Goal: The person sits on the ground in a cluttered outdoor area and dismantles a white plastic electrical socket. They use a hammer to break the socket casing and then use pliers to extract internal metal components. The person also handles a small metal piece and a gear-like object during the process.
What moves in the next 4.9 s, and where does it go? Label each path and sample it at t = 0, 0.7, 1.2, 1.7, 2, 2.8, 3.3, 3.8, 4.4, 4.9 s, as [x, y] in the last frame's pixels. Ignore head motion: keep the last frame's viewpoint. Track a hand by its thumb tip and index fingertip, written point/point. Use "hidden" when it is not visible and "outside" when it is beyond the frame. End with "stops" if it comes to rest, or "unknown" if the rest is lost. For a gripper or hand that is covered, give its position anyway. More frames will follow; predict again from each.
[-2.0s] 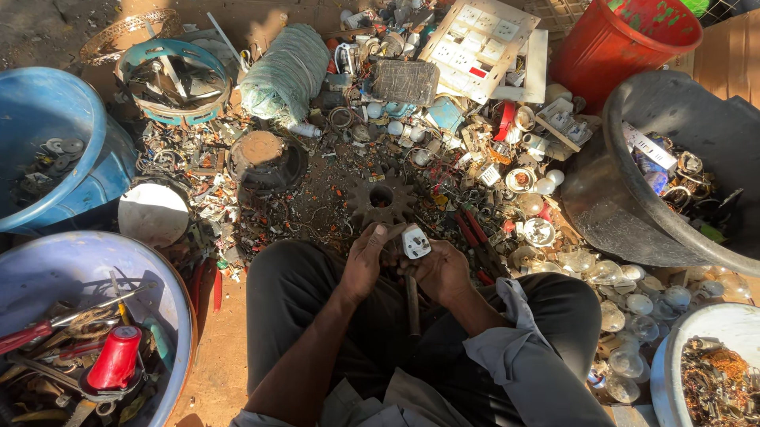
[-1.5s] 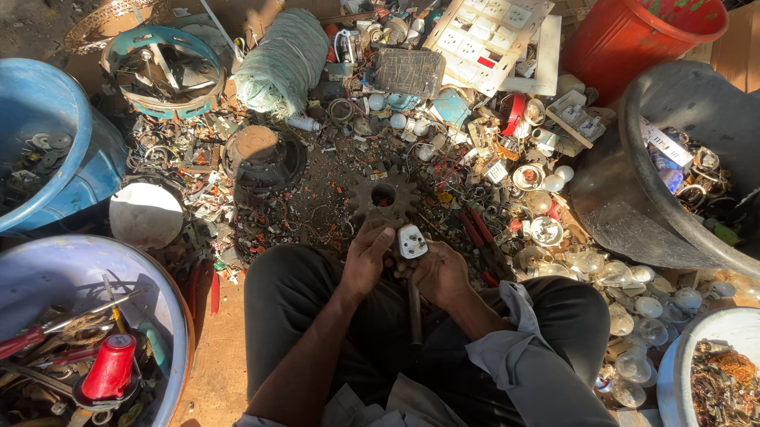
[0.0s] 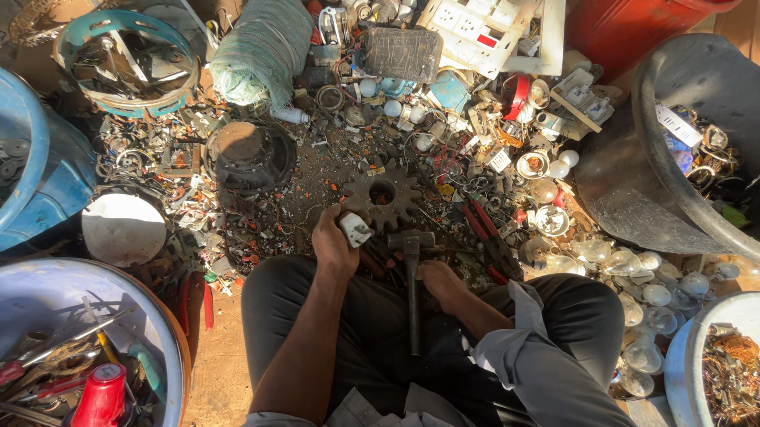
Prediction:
white plastic plug socket: [355, 229] [382, 201] [368, 201] [368, 200] [368, 201] [368, 206] [362, 198] [349, 211] [349, 215] [333, 225]
metal hammer: [413, 280] [437, 237] [410, 211] [407, 209] [436, 207] [409, 202] [435, 259] [391, 286] [391, 286] [381, 257]
left hand: [334, 204]/[353, 205] [379, 205]/[372, 184] [376, 217]/[352, 186] [374, 215]/[343, 177] [374, 215]/[343, 176] [374, 218]/[345, 179] [364, 200]/[354, 190] [335, 196]/[347, 196] [335, 195]/[345, 196] [311, 212]/[326, 206]
right hand: [414, 271]/[412, 275] [424, 247]/[430, 227] [403, 233]/[417, 203] [398, 223]/[408, 191] [418, 222]/[429, 194] [406, 222]/[417, 198] [420, 260]/[423, 263] [396, 276]/[407, 284] [421, 271]/[422, 261] [388, 281]/[378, 264]

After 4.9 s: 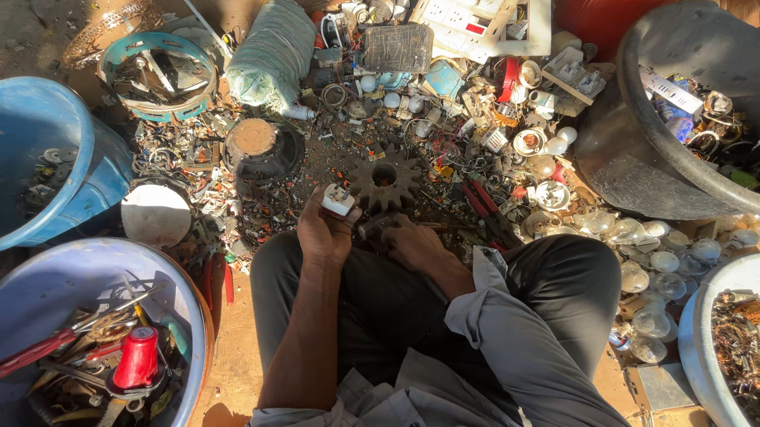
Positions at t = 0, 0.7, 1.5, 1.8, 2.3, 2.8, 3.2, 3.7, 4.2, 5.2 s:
white plastic plug socket: [338, 200] [343, 197] [359, 202] [362, 204] [374, 209] [377, 206] [381, 214] [384, 218] [386, 221] [385, 228]
metal hammer: [386, 231] [452, 233] stops
green-handled screwdriver: hidden [397, 243] [396, 223] [399, 221] [403, 225] [404, 228] [405, 233] [400, 233] stops
left hand: [317, 189]/[332, 184] [323, 179]/[345, 180] [354, 179]/[365, 184] [358, 180]/[368, 185] [367, 186]/[382, 190] [371, 191]/[385, 196] [376, 198]/[387, 202] [379, 203]/[390, 206] [382, 208]/[392, 213] [381, 212]/[390, 218]
right hand: [394, 255]/[384, 240] [415, 262]/[415, 259] [406, 232]/[400, 217] [399, 226]/[394, 213] [402, 225]/[396, 221] [406, 227]/[392, 229] [404, 226]/[392, 232] [399, 238]/[399, 224] [399, 239]/[397, 246] [396, 240]/[397, 249]

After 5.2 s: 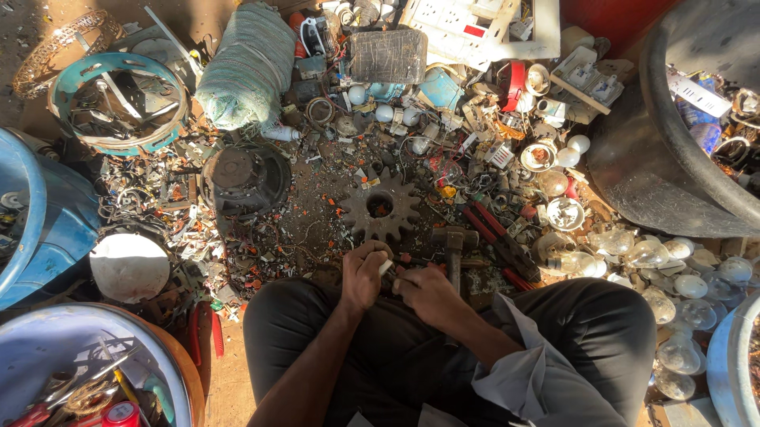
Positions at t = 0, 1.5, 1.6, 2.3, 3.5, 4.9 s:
white plastic plug socket: [385, 268] [382, 260] [377, 256] [390, 270] [400, 282] [342, 236]
left hand: [380, 252]/[390, 256] [373, 247]/[385, 250] [365, 240]/[379, 244] [386, 242]/[387, 255] [399, 253]/[394, 269] [322, 227]/[328, 221]
right hand: [397, 282]/[399, 291] [397, 282]/[400, 284] [395, 278]/[395, 275] [400, 277]/[407, 290] [406, 289]/[405, 274] [405, 310]/[391, 276]

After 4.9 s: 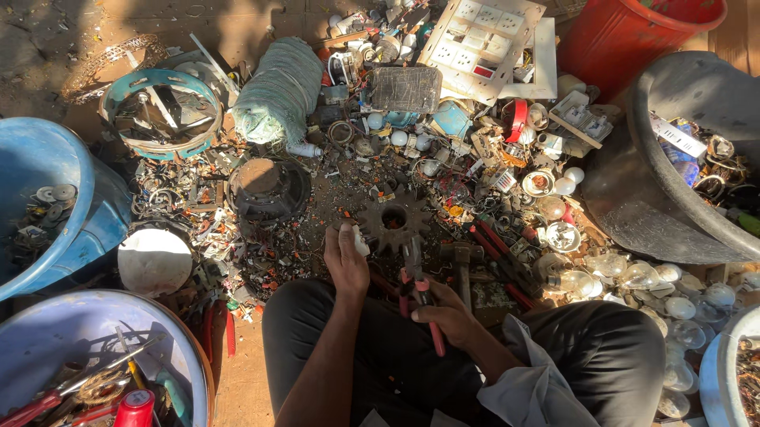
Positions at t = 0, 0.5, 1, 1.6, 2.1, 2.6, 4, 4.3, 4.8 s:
white plastic plug socket: [360, 241] [371, 239] [374, 241] [367, 258] [375, 252] [380, 269] [389, 267] [389, 266] [380, 269]
pliers with pink-red and black handles: [422, 291] [407, 291] [410, 295] [403, 278] [413, 292] [432, 316] [430, 322] [427, 324] [434, 288]
left hand: [342, 230]/[346, 226] [372, 232]/[365, 223] [375, 235]/[371, 227] [360, 232]/[372, 249] [368, 232]/[372, 242] [382, 247]/[389, 249] [388, 246]/[394, 247] [388, 247]/[395, 250] [373, 235]/[369, 260]
right hand: [420, 312]/[406, 280] [408, 318]/[404, 306] [410, 318]/[410, 313] [424, 299]/[411, 275] [412, 317]/[411, 300] [440, 340]/[423, 321] [447, 343]/[420, 326] [431, 348]/[421, 334] [452, 311]/[445, 290]

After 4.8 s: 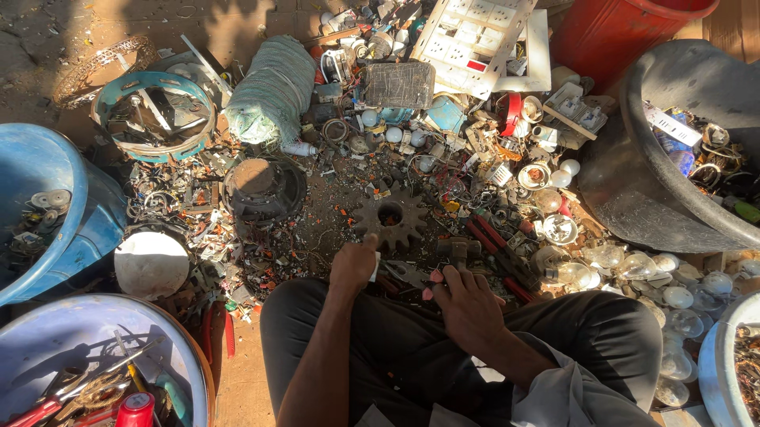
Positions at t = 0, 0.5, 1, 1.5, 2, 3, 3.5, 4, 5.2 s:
white plastic plug socket: [374, 266] [398, 259] [419, 268] [420, 283] hidden hidden hidden [417, 279] [417, 278]
pliers with pink-red and black handles: [427, 282] [427, 286] [465, 260] stops
left hand: [366, 232]/[363, 257] [392, 236]/[394, 254] [415, 253]/[410, 264] [417, 259]/[410, 272] [420, 264]/[415, 268] [420, 262]/[408, 276] [419, 258]/[411, 273] [405, 247]/[421, 267] [413, 251]/[427, 268]
right hand: [446, 305]/[439, 284] [417, 280]/[416, 273] [430, 282]/[427, 277] [429, 284]/[428, 283] [428, 293]/[430, 292] [427, 292]/[428, 288] [427, 286]/[429, 283] [430, 283]/[430, 280] [429, 277]/[433, 271]

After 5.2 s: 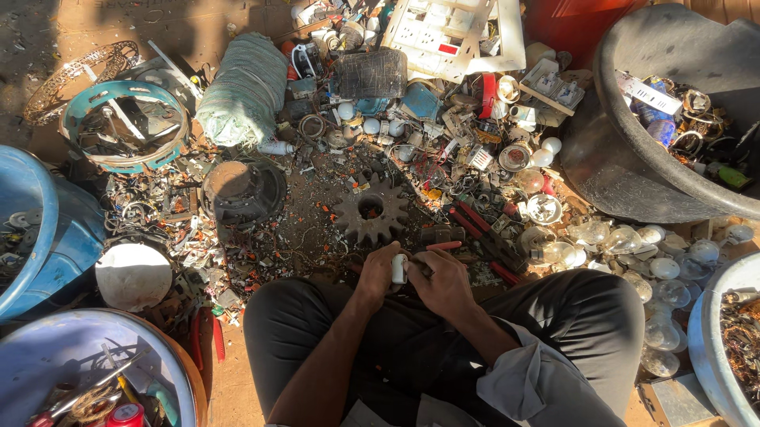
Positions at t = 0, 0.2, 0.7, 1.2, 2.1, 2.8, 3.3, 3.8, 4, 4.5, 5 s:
right hand: [410, 266]/[413, 260] [408, 266]/[411, 258] [418, 261]/[416, 255] [409, 268]/[413, 279] [408, 267]/[408, 269] stops

